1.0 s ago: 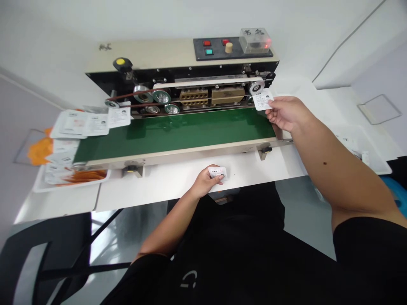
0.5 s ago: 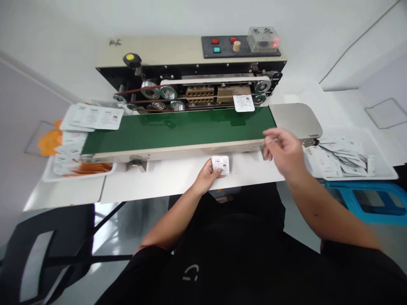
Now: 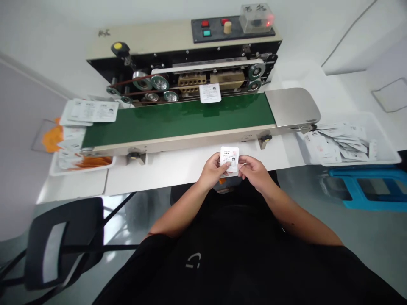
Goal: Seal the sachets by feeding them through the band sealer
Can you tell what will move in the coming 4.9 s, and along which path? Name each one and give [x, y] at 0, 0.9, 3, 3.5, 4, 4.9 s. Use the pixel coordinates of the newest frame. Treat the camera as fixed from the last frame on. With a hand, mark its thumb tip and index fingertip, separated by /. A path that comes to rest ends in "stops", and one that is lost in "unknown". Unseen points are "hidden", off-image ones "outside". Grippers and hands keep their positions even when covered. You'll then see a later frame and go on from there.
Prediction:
white sachet: [230, 159] [292, 96] [101, 119] stops
stack of white sachets: hidden hidden [323, 132] hidden hidden [235, 166]
left hand: [232, 163]/[228, 159] [223, 161]/[221, 161] [222, 161]/[220, 161] [222, 161]/[220, 162] [222, 161]/[220, 162] [238, 172]/[231, 163]
right hand: [236, 165]/[234, 161] [288, 104]/[289, 107] [328, 138]/[323, 126] unknown

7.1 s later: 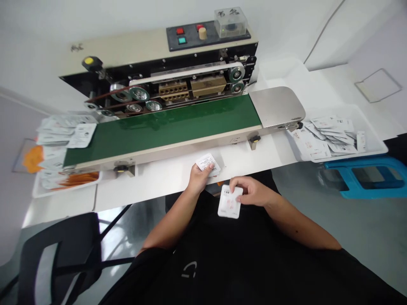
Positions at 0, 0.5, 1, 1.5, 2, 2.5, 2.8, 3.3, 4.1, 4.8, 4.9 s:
stack of white sachets: [208, 165] [208, 166] [209, 166] [209, 167] [208, 166] [210, 166] [210, 165] [217, 172] hidden hidden hidden
white sachet: [230, 202] [227, 211] [262, 89] [244, 89] [83, 126] stops
white sachet: hidden hidden hidden hidden hidden hidden hidden [219, 178] [250, 150] [242, 82] [237, 85]
left hand: [214, 164]/[212, 163] [213, 166]/[213, 163] [214, 168]/[214, 166] [214, 168]/[215, 165] [213, 166]/[211, 160] [214, 166]/[210, 160] [214, 168]/[211, 162] [220, 179]/[220, 175] [216, 168]/[218, 166] stops
right hand: [234, 203]/[231, 193] [220, 213]/[222, 209] [261, 95]/[260, 95] [238, 90]/[241, 94] [228, 154]/[229, 150] [217, 170]/[219, 167] [220, 167]/[222, 166] [223, 169]/[224, 175] [261, 147]/[261, 151] [265, 93]/[266, 90] [259, 93]/[261, 91]

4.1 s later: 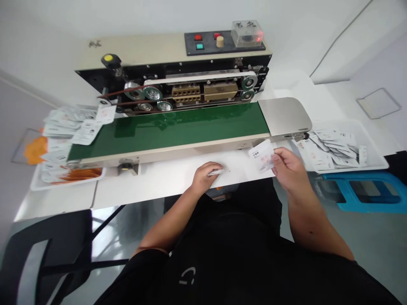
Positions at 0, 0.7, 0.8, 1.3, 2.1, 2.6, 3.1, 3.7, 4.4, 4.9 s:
white sachet: [263, 157] [266, 91] [260, 93] [99, 117] stops
white sachet: [216, 172] [217, 170] [217, 169] [216, 168] [220, 169] [238, 159] [273, 97] [255, 95] [87, 121] [87, 121]
left hand: [221, 171]/[223, 169] [219, 170]/[222, 168] [218, 170]/[222, 168] [218, 170]/[221, 167] [216, 168]/[218, 167] [218, 168]/[217, 157] [218, 168]/[220, 165] stops
right hand: [270, 154]/[268, 158] [275, 101]/[276, 99] [269, 101]/[272, 99] [252, 98]/[253, 101] [231, 164]/[227, 167] [242, 167]/[243, 168] [280, 108]/[283, 106] [260, 102]/[264, 101] [307, 118]/[306, 117] [331, 156]/[338, 144]

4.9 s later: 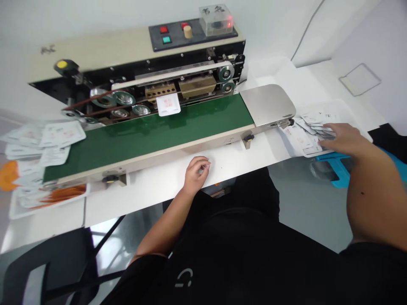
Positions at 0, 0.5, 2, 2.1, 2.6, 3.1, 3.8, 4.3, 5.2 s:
stack of white sachets: hidden [306, 120] [352, 91] [376, 80] [263, 147] [240, 159] [229, 162] [215, 165] [214, 165]
white sachet: hidden hidden hidden hidden hidden hidden hidden [232, 163] [255, 93]
left hand: [208, 166]/[210, 164] [208, 165]/[209, 164] [207, 165]/[209, 165] [208, 165]/[209, 166] [250, 172]/[242, 156] [238, 173]/[235, 164] [222, 170]/[218, 163] [220, 169]/[211, 158] [216, 169]/[212, 162]
right hand: [317, 140]/[323, 126] [313, 126]/[306, 119] [345, 100]/[348, 95] [358, 92]/[366, 81] [259, 146]/[263, 140] [240, 157]/[240, 153] [229, 167]/[230, 162] [231, 165]/[230, 160] [258, 99]/[266, 93]

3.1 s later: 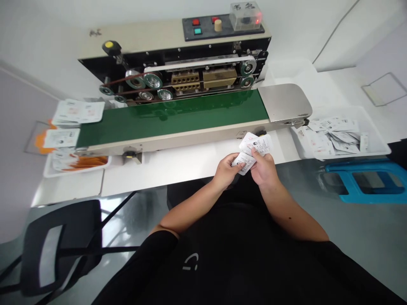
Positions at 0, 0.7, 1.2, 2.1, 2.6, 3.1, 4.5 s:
stack of white sachets: [251, 151] [239, 153] [225, 154] [223, 154] [222, 154] [222, 153] [221, 157]
white sachet: hidden hidden [242, 154] [273, 85] [257, 80] [91, 108] [91, 108]
left hand: [247, 163]/[244, 156] [232, 158]/[228, 152] [230, 157]/[222, 148] [225, 158]/[222, 152] [225, 158]/[223, 152] [224, 157]/[221, 151] [222, 158]/[224, 155]
right hand: [251, 147]/[251, 145] [239, 157]/[240, 153] [240, 156]/[240, 151] [276, 93]/[286, 88] [264, 87]/[270, 79] [254, 86]/[257, 83] [250, 155]/[248, 148]

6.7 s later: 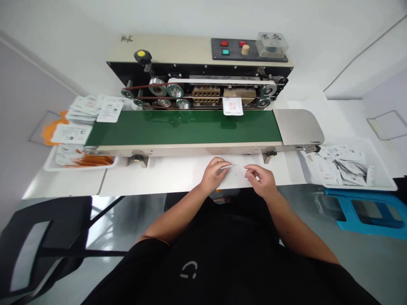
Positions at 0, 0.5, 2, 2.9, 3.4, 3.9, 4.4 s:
white sachet: hidden hidden [295, 108] [251, 106] stops
white sachet: hidden hidden [233, 173] [233, 173] [234, 166] [238, 164] hidden
left hand: [229, 168]/[231, 164] [231, 173]/[235, 170] [233, 177]/[241, 175] [233, 176]/[240, 175] [231, 174]/[232, 177] [232, 175]/[236, 176] [235, 179]/[237, 167]
right hand: [245, 174]/[243, 167] [242, 172]/[236, 168] [293, 116]/[298, 108] unknown

